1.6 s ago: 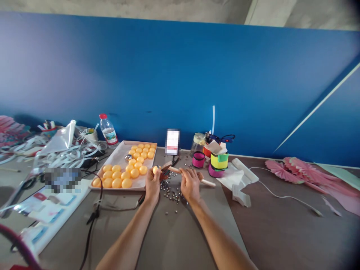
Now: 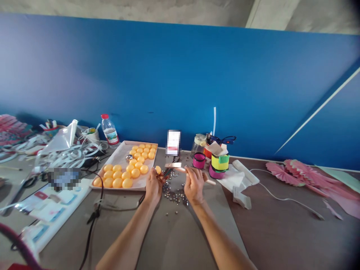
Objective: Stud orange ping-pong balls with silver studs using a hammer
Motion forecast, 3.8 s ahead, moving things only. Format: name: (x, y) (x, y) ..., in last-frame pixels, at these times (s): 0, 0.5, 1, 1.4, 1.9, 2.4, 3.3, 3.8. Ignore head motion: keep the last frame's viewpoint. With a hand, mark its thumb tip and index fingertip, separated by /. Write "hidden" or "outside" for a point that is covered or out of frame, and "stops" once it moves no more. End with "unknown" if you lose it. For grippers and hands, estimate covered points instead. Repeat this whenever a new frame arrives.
wooden-handled hammer: (192, 175) (201, 176) (208, 179) (207, 183) stops
partly studded orange ping-pong ball: (158, 170) (161, 170) (164, 171) (164, 172) (165, 172) (166, 171) (169, 174) (170, 175)
left hand: (154, 167)/(158, 173) (155, 167)/(159, 164) (163, 171)/(163, 170) (164, 171)/(164, 170) (165, 171)/(164, 170) (164, 170)/(167, 170) (168, 171)/(171, 172) (168, 173)/(171, 173)
right hand: (188, 174)/(183, 169) (194, 170)/(191, 167) (198, 173)/(195, 170) (195, 174)/(192, 170) (179, 179)/(176, 178) (181, 172)/(182, 173) (174, 176)/(175, 177) (174, 177)/(175, 179)

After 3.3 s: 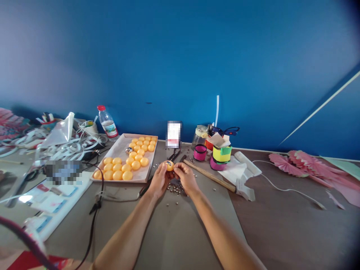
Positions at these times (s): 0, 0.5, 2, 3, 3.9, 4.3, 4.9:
partly studded orange ping-pong ball: (169, 166) (170, 167) (165, 163) (168, 165) (175, 170) (175, 171) (169, 165)
left hand: (168, 163)/(172, 164) (168, 165)/(172, 165) (161, 161)/(166, 163) (163, 161)/(170, 166) (173, 167)/(177, 170) (173, 168)/(177, 169) (164, 162)/(171, 167)
right hand: (174, 168)/(175, 169) (175, 169)/(175, 170) (177, 176)/(175, 175) (179, 171)/(179, 170) (179, 174)/(180, 174) (179, 174)/(181, 175) (182, 178)/(180, 174)

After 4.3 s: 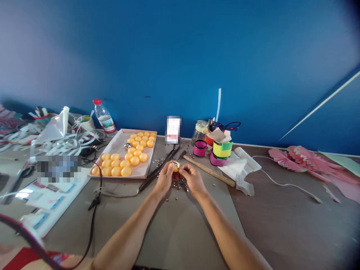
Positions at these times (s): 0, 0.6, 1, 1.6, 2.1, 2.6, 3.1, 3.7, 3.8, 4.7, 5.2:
partly studded orange ping-pong ball: (175, 167) (169, 161) (169, 162) (168, 161) (170, 161) (174, 164) stops
left hand: (173, 164)/(177, 165) (164, 158)/(170, 163) (164, 157)/(170, 163) (164, 157)/(169, 162) (169, 160)/(171, 163) (172, 162)/(173, 158) (175, 164)/(176, 159) (178, 168)/(178, 159) (178, 168)/(178, 159) (180, 168)/(179, 161) (177, 165)/(177, 159)

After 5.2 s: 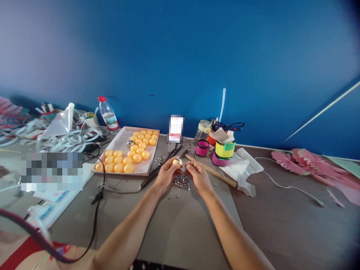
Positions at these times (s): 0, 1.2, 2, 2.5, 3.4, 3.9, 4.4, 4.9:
left hand: (179, 163)/(179, 157) (173, 159)/(175, 154) (173, 159)/(176, 156) (173, 159)/(177, 157) (179, 165)/(179, 158) stops
right hand: (187, 165)/(185, 166) (185, 172)/(180, 172) (183, 171)/(185, 170) (185, 169)/(186, 169) (184, 169)/(185, 169) (183, 170)/(182, 170) (183, 170)/(182, 170) (184, 170)/(185, 171)

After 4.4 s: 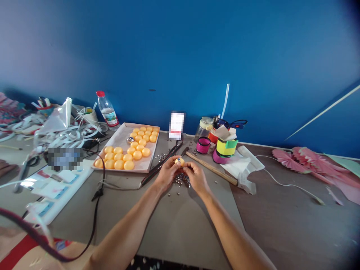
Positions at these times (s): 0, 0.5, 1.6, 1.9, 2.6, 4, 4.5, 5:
left hand: (182, 163)/(181, 158) (183, 163)/(181, 159) (175, 156)/(175, 155) (177, 158)/(177, 157) (179, 160)/(180, 158) (181, 163)/(181, 157) stops
right hand: (184, 168)/(182, 168) (185, 168)/(186, 168) (187, 169)/(183, 171) (188, 164)/(188, 167) (190, 163)/(190, 163) (186, 166)/(187, 165) stops

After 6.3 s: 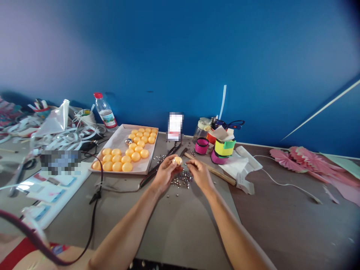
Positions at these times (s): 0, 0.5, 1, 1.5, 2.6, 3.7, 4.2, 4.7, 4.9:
left hand: (178, 162)/(177, 157) (175, 159)/(174, 155) (176, 160)/(175, 156) (178, 163)/(178, 158) (180, 165)/(181, 159) (183, 168)/(183, 161) (176, 161)/(177, 155) stops
right hand: (187, 165)/(186, 165) (187, 170)/(183, 172) (186, 164)/(184, 166) (188, 166)/(186, 165) (187, 164)/(188, 165) (185, 166)/(189, 166) (185, 172)/(182, 171) (188, 167)/(183, 168) (186, 167)/(183, 164)

